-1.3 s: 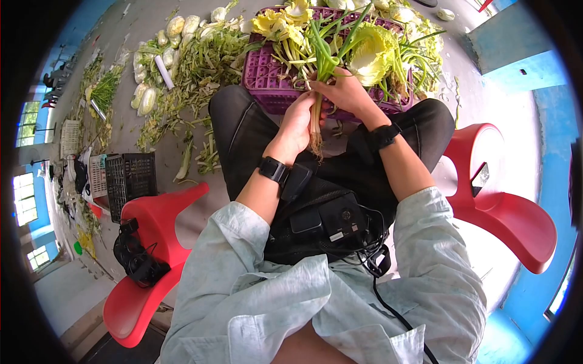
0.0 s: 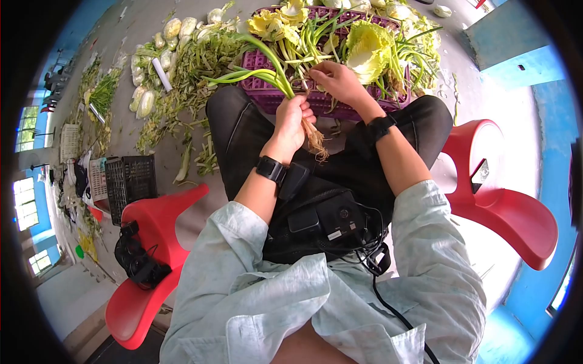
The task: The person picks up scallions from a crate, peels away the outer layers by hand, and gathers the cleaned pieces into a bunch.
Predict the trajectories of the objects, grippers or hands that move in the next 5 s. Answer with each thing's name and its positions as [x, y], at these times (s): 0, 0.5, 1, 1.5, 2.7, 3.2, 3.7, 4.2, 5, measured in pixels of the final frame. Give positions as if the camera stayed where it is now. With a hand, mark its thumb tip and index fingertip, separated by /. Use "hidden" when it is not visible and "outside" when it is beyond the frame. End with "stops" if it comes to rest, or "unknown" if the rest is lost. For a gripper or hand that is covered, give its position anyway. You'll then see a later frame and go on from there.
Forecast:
bunch of scallions: [289, 94] [287, 95] [289, 96] [289, 96] [281, 97] [300, 94] [302, 92] [293, 92] [295, 92]
left hand: [305, 95]/[304, 97] [302, 95]/[300, 96] [303, 96]/[302, 97] [304, 95]/[301, 98] [289, 85]/[293, 92] [314, 95]/[316, 96] [310, 93]/[316, 94] [297, 90]/[305, 94] [300, 91]/[307, 97]
right hand: [312, 76]/[314, 73] [322, 80]/[317, 68] [320, 82]/[318, 72] [327, 54]/[335, 59] [323, 86]/[322, 82] [303, 82]/[300, 81] [309, 77]/[309, 72] [323, 80]/[323, 70] [322, 89]/[319, 83]

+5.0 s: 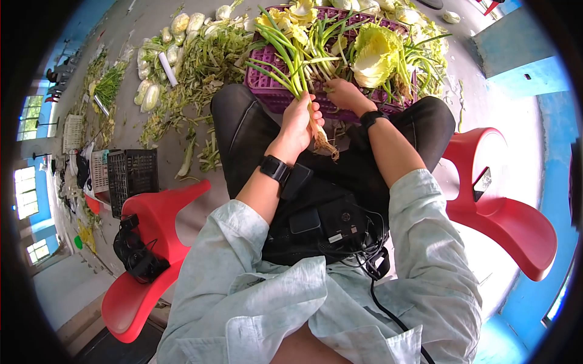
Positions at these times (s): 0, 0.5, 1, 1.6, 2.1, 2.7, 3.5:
bunch of scallions: [302, 93] [300, 92] [295, 91] [289, 89] [284, 88] [293, 88] [308, 88]
single scallion: hidden [323, 54] [328, 49] [288, 77] [287, 73] [301, 71] [322, 71]
right hand: [328, 91]/[326, 84] [332, 61]/[335, 58] [345, 47]/[346, 49] [323, 98]/[322, 94] [324, 105]/[325, 98] [316, 88]/[314, 93] [321, 65]/[322, 68]

